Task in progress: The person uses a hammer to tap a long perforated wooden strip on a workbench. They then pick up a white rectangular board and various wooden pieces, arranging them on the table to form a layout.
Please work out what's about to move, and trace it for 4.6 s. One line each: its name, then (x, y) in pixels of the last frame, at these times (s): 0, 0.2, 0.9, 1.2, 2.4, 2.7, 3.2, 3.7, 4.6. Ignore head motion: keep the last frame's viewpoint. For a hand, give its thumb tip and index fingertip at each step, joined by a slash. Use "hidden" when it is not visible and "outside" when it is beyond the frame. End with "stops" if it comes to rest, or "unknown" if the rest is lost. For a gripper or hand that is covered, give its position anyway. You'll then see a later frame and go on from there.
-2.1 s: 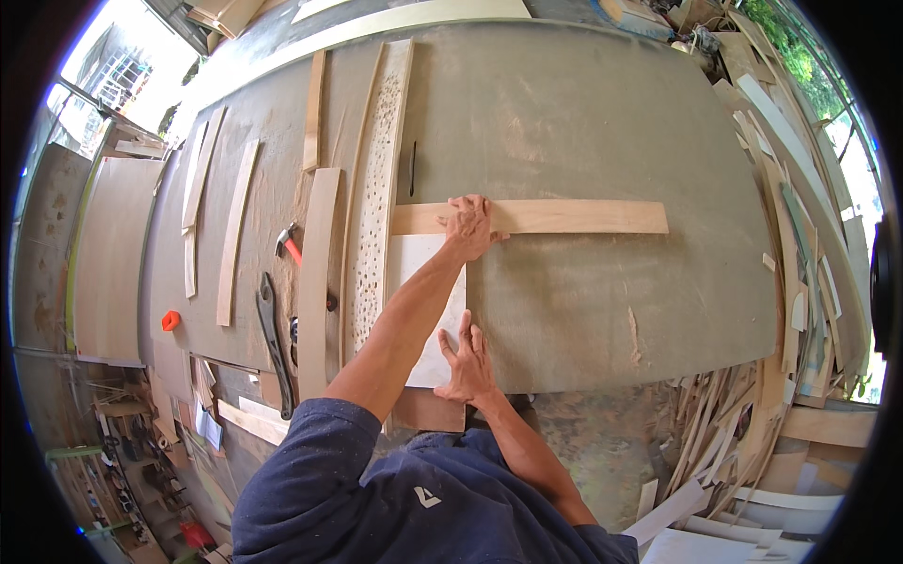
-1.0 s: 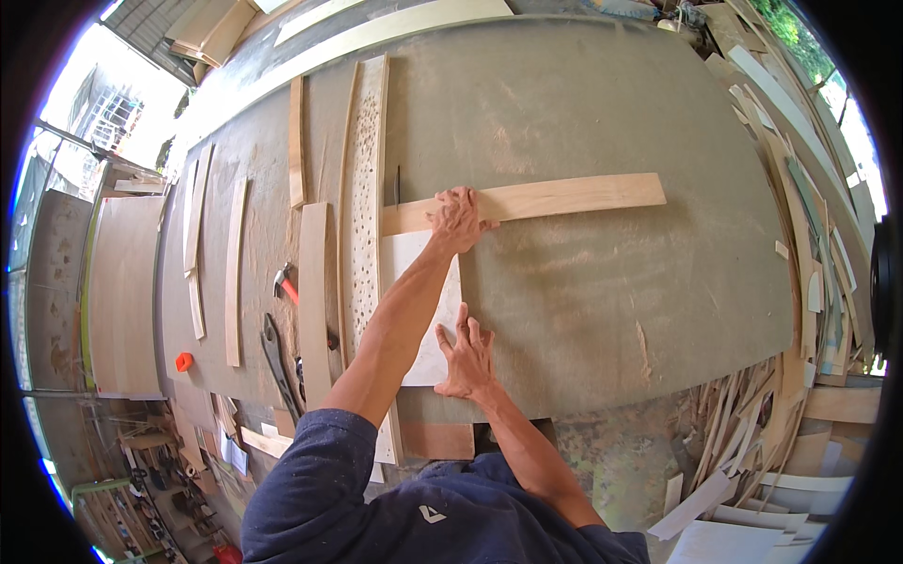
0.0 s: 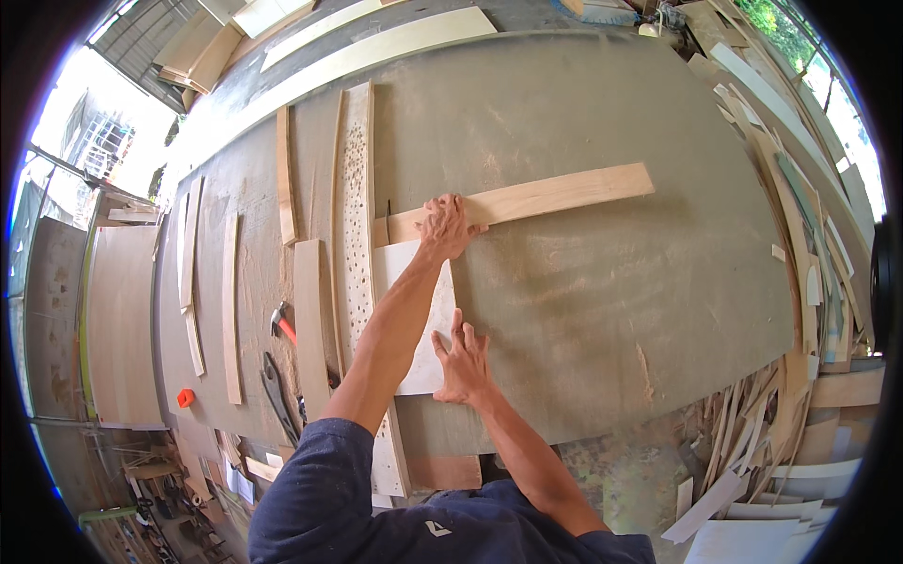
white rectangular board: (419, 319) (418, 324) (512, 383) (550, 370) (561, 367) (560, 368) (565, 362) (560, 369) (565, 374)
light wooden plank: (516, 202) (518, 207) (564, 252) (546, 265) (372, 380) (363, 365) (357, 321) (366, 254) (621, 298)
small wooden offcut: (380, 231) (380, 231) (380, 231) (380, 231) (380, 231) (388, 218) (402, 196) (417, 175) hidden
left hand: (485, 228)/(455, 200) (484, 235)/(455, 209) (516, 284)/(512, 270) (496, 309)/(499, 292) (354, 441)/(340, 449) (340, 408)/(323, 410) (332, 356)/(326, 359) (336, 275)/(330, 273) (597, 355)/(555, 347)
right hand: (446, 393)/(438, 333) (446, 400)/(438, 341) (555, 442)/(555, 396) (599, 427)/(600, 390) (604, 421)/(604, 386) stops

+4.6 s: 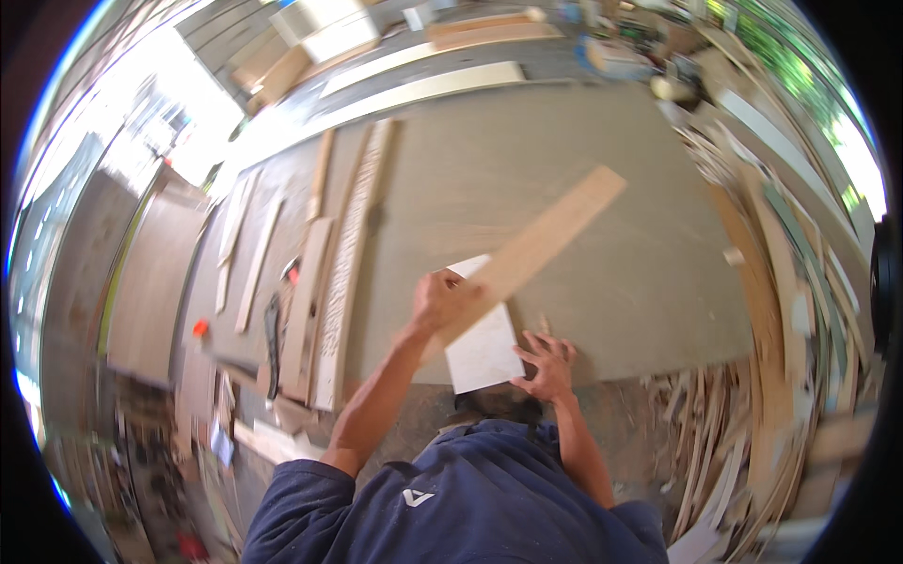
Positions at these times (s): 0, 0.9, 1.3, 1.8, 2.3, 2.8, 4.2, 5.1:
white rectangular board: (481, 330) (492, 321) (494, 322) (486, 319) (487, 321) (432, 346) (381, 357) (381, 357)
light wooden plank: (519, 261) (304, 301) (309, 307) stops
light wooden plank: (260, 261) (260, 261) (260, 261) (260, 263) (242, 241) (382, 212) (466, 269) (461, 276)
left hand: (482, 290)/(458, 287) (305, 354)/(282, 349) (265, 326)/(254, 327) (269, 317)/(255, 312) (250, 305)/(261, 305) (350, 321)/(343, 295) (385, 296)/(390, 269) (429, 319)/(416, 284)
right hand: (513, 381)/(516, 349) (515, 359)/(537, 334) (492, 369)/(541, 334) (479, 376)/(539, 330) (473, 375)/(531, 332) (420, 397)/(467, 356) (483, 296)/(492, 295) (486, 286)/(473, 265)

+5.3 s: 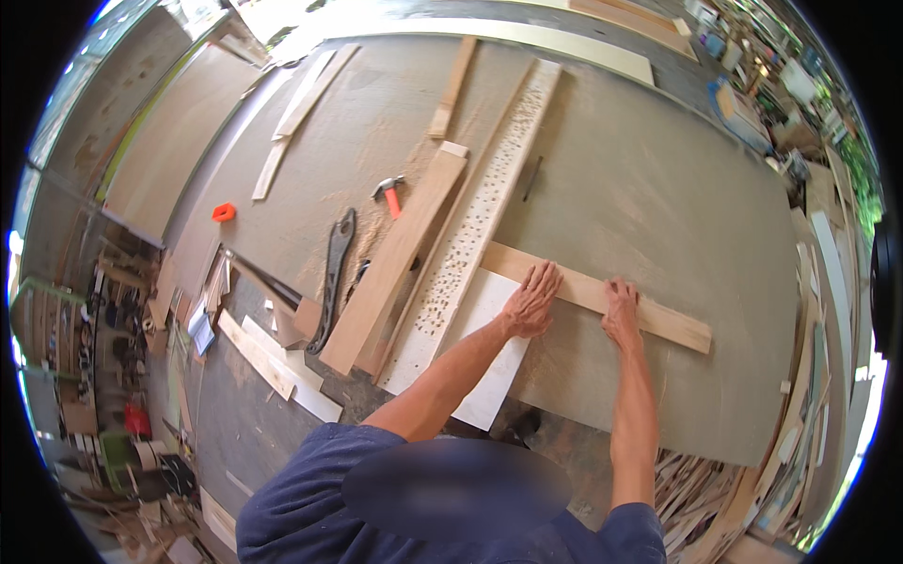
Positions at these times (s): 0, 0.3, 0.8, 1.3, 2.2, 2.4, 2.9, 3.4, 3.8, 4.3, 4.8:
white rectangular board: (481, 352) (481, 352) (481, 352) (478, 350) (494, 316) (498, 307) (506, 291) (509, 283) (512, 274) (518, 261) (520, 258)
light wooden plank: (598, 296) (599, 299) (597, 301) (600, 303) (612, 269) (614, 262) (617, 248) (618, 242) (621, 235) (623, 225) (632, 213)
left hand: (550, 319)/(559, 274) (566, 312)/(560, 262) (558, 304)/(552, 265) (556, 302)/(550, 267) (565, 266)/(557, 236) (568, 258)/(560, 228) (571, 245)/(562, 217) (574, 237)/(565, 211) (575, 230)/(569, 204) (579, 218)/(572, 194) (588, 206)/(582, 180)
right hand: (612, 312)/(608, 285) (610, 315)/(609, 288) (595, 318)/(602, 287) (453, 425)/(480, 387) (464, 385)/(493, 346) (469, 377)/(498, 338) (477, 362)/(505, 323) (481, 352)/(508, 314) (485, 343)/(511, 305) (491, 330)/(517, 293) (492, 328)/(517, 291)

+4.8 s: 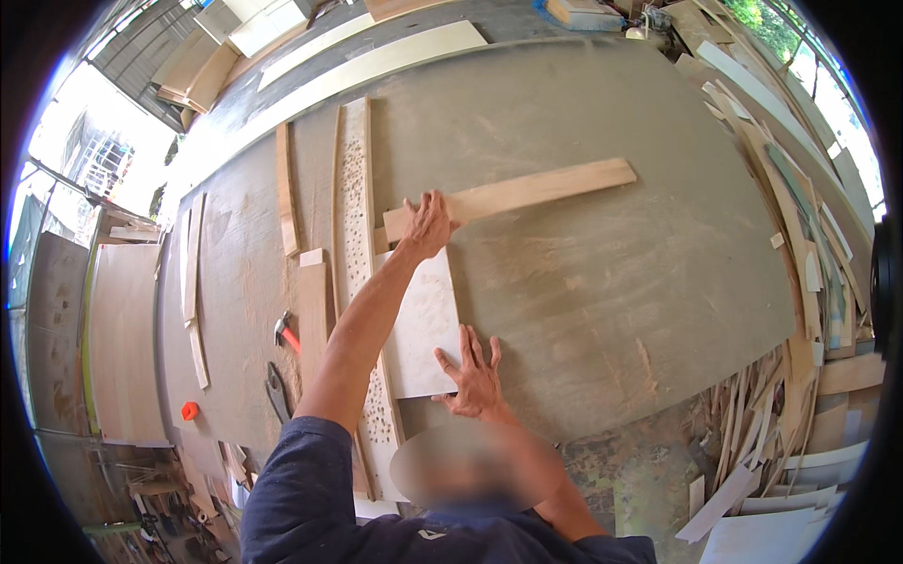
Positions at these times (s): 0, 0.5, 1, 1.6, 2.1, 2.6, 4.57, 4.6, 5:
white rectangular board: (422, 323) (420, 317) (424, 345) stops
light wooden plank: (511, 193) (410, 213) (337, 391) (341, 359) (335, 275) (326, 228) (561, 318) (566, 316) (751, 291)
small wooden offcut: (380, 240) (380, 240) (380, 240) (380, 240) (392, 234) (408, 228) (673, 266) (673, 266) hidden
left hand: (460, 223)/(439, 201) (363, 336)/(317, 315) (348, 494)/(310, 486) (352, 446)/(322, 424) (333, 335)/(320, 315) (326, 283)/(317, 278) (606, 427)/(606, 421) (611, 427)/(611, 421) (505, 449)/(504, 438)
right hand: (438, 399)/(438, 353) (433, 395)/(441, 344) (439, 418)/(445, 366) (451, 420)/(455, 382) (454, 424)/(456, 382) (464, 426)/(459, 386) (611, 458)/(639, 414) (619, 457)/(646, 413) (751, 380)/(769, 356)

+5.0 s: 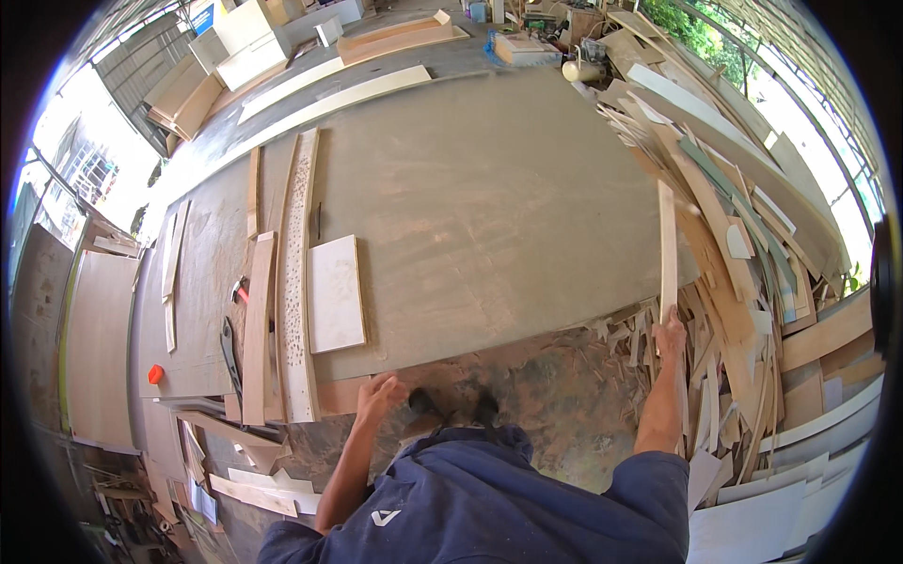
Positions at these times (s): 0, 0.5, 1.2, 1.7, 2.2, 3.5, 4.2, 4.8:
white rectangular board: (337, 293) (337, 293) (345, 294) (351, 296) (405, 310) (446, 313) (425, 313) (529, 332)
light wooden plank: (669, 268) (408, 272) (253, 333) (260, 314) stops
tan wooden plank: (175, 248) (175, 248) (175, 248) (175, 248) (175, 248) (171, 256) (165, 259) (211, 214)
pale wooden plank: (168, 252) (168, 252) (168, 252) (168, 252) (168, 252) (165, 259) (156, 255) (184, 226)
light wooden plank: (169, 317) (169, 317) (169, 317) (169, 317) (169, 317) (184, 310) (177, 312) (219, 323)
left hand: (392, 378)/(396, 375) (411, 365)/(411, 353) (263, 368)/(256, 381) (288, 390)/(258, 369) (290, 380)/(265, 369) (182, 289)/(171, 299) (174, 297)/(170, 301) (199, 276)/(206, 274)
right hand: (657, 329)/(675, 305) (443, 399)/(453, 353) (366, 320)/(386, 300) (365, 314)/(400, 304) (435, 320)/(439, 331) (459, 340)/(490, 353) (438, 339)/(462, 353) (546, 356)/(550, 377)

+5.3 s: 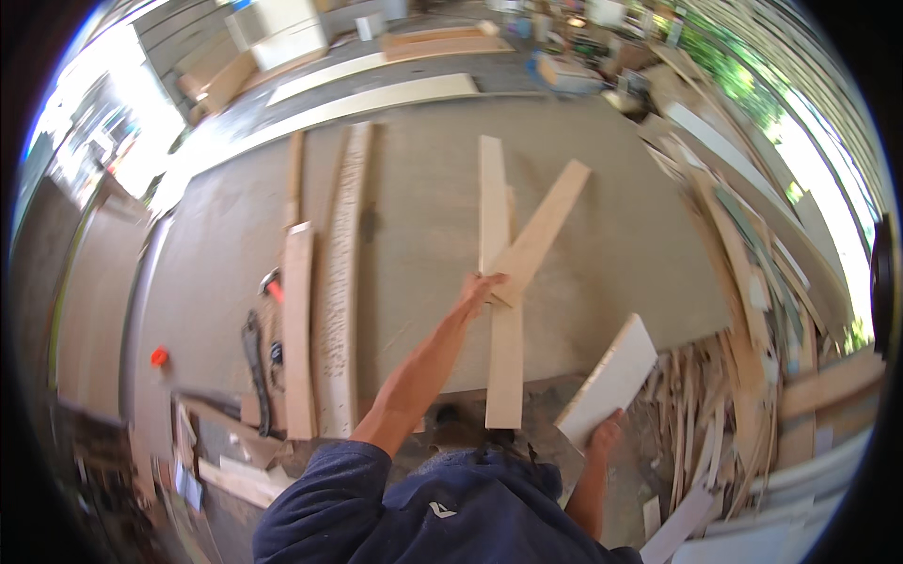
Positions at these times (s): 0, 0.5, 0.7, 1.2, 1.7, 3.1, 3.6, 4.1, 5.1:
white rectangular board: (608, 384) (622, 399) (625, 365) (633, 308) (642, 301) (634, 305) (653, 320) (553, 325) (531, 338)
tan wooden plank: (542, 231) (584, 221) (577, 222) (577, 222) (576, 222) (570, 215) stops
pale wooden plank: (492, 206) (527, 201) (598, 255) stops
light wooden plank: (506, 310) (550, 306) (554, 303) (551, 298) (557, 299) (551, 275) (534, 271) (482, 269) (404, 330)
left hand: (502, 275)/(496, 278) (549, 295)/(519, 258) (554, 343)/(520, 299) (557, 353)/(522, 315) (543, 370)/(519, 343) (517, 329)/(496, 321) (511, 348)/(481, 336) (468, 341)/(438, 328) (392, 417)/(370, 390)
right hand: (618, 410)/(600, 420) (628, 430)/(611, 436) (637, 392)/(628, 408) (650, 321)/(666, 328) (536, 269)/(575, 255) (652, 332)/(666, 343) (678, 352)/(667, 361) (588, 355)/(577, 364) (559, 355)/(575, 375)

